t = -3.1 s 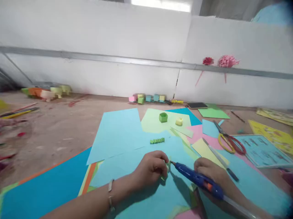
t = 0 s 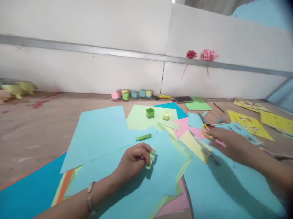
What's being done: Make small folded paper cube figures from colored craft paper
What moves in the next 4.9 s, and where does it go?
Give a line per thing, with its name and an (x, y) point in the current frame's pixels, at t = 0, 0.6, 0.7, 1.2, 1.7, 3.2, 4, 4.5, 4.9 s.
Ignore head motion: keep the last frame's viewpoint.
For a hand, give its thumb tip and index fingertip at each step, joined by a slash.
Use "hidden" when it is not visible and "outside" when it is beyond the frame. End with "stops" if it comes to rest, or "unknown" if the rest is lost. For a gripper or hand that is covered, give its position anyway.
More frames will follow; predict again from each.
small light green paper strip: (152, 157) (151, 151) (150, 150) (153, 151) (153, 152) (154, 151) (152, 148) (147, 152) (149, 153)
left hand: (141, 161)/(148, 167) (145, 151)/(143, 140) (145, 151)/(143, 143) (148, 155)/(149, 146) (148, 155)/(150, 148) (151, 155)/(155, 155) (148, 153)/(152, 153) (142, 153)/(146, 152) (144, 151)/(145, 158)

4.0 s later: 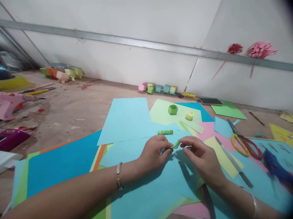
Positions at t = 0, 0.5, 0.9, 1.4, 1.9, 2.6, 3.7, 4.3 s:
blue hot glue gun: (275, 167) (275, 167) (275, 167) (282, 167) (257, 172) (207, 183) (202, 150) (203, 150)
small light green paper strip: (176, 145) (172, 148) (174, 149) (175, 153) (174, 153) (176, 158) (181, 157) (181, 162)
left hand: (170, 148)/(175, 150) (165, 147)/(170, 147) (169, 146)/(169, 153) (171, 151)/(172, 157) (169, 154)/(173, 157) (172, 158)/(176, 163) (179, 164)/(175, 154) (182, 169)/(178, 166)
right hand: (184, 147)/(180, 143) (182, 157)/(175, 161) (262, 149)/(248, 148) (289, 175)/(292, 176) unknown

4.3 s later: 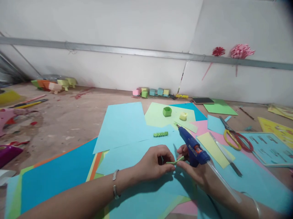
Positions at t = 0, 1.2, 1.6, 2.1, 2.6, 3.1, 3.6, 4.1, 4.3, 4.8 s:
blue hot glue gun: (194, 148) (192, 151) (191, 147) (191, 147) (197, 153) (197, 151) (192, 160) (191, 158) (190, 161) (190, 162)
small light green paper strip: (175, 162) (175, 161) (176, 164) (179, 163) (167, 145) (165, 142) (164, 143) (165, 144) stops
left hand: (177, 168)/(173, 166) (172, 160)/(176, 162) (173, 164)/(176, 163) (173, 164)/(178, 169) (163, 148)/(165, 147) (161, 146)/(163, 144) (158, 148)/(161, 148) (158, 149)/(162, 149) stops
right hand: (178, 159)/(183, 153) (180, 159)/(181, 153) (180, 159)/(179, 155) (181, 158)/(179, 155) (185, 156)/(190, 159) (186, 157)/(196, 165) (182, 164)/(196, 173) (180, 163)/(195, 171) (181, 165)/(194, 172) (182, 165)/(194, 172)

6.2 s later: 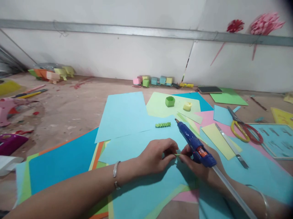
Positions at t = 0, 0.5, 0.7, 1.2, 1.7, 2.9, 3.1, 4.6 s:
blue hot glue gun: (196, 145) (196, 139) (194, 137) (195, 136) (201, 154) (195, 147) (193, 150) hidden
small light green paper strip: (177, 155) (178, 152) (178, 152) (181, 155) (170, 139) (176, 149) (179, 151) (170, 142)
left hand: (174, 156)/(176, 155) (174, 151)/(176, 154) (174, 152)/(176, 155) (178, 157)/(180, 160) (167, 142)/(166, 143) (170, 151)/(169, 144) (172, 152)/(171, 149) (172, 143)/(169, 145)
right hand: (181, 154)/(187, 154) (180, 151)/(184, 151) (180, 150)/(183, 152) (182, 153)/(184, 155) (193, 151)/(199, 157) (179, 160)/(183, 142) (180, 155)/(185, 152) (218, 129)/(213, 125)

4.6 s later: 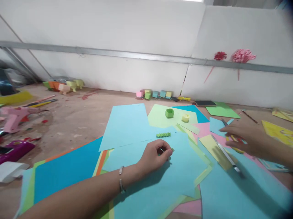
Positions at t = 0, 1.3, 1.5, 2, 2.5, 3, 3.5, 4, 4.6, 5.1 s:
small light green paper strip: (171, 151) (174, 155) (174, 156) (175, 159) (173, 160) (175, 154) (175, 154) (175, 156) (175, 156) (176, 159)
left hand: (173, 151)/(170, 154) (173, 160)/(176, 155) (173, 159)/(175, 152) (172, 160)/(176, 161) (174, 163)/(175, 162) (172, 152)/(171, 157) (175, 155)/(171, 157) (174, 157)/(171, 161) (172, 156)/(172, 161) (175, 159)/(174, 163)
right hand: (213, 138)/(209, 135) (180, 158)/(179, 164) (183, 157)/(180, 162) (180, 158)/(177, 162) (178, 158)/(175, 161) (179, 153)/(178, 156) (179, 154)/(179, 157) (179, 154)/(180, 159) (180, 157)/(177, 162) (178, 159)/(177, 162)

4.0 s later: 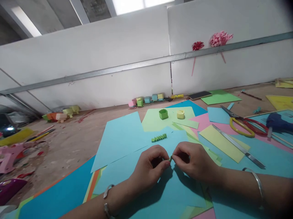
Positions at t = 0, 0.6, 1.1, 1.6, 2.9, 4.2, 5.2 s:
small light green paper strip: (171, 159) (170, 159) (172, 163) (174, 155) (170, 159) (170, 161) (171, 167)
left hand: (169, 160)/(167, 166) (167, 160)/(168, 166) (171, 162)/(170, 168) (172, 161)/(169, 151) (166, 161)/(168, 165) (166, 162)/(169, 167) (166, 167)/(168, 170)
right hand: (175, 156)/(177, 162) (175, 159)/(173, 165) (174, 161)/(174, 166) (178, 157)/(184, 165) (175, 156)/(176, 162) (175, 161)/(174, 169) (174, 168)/(176, 172)

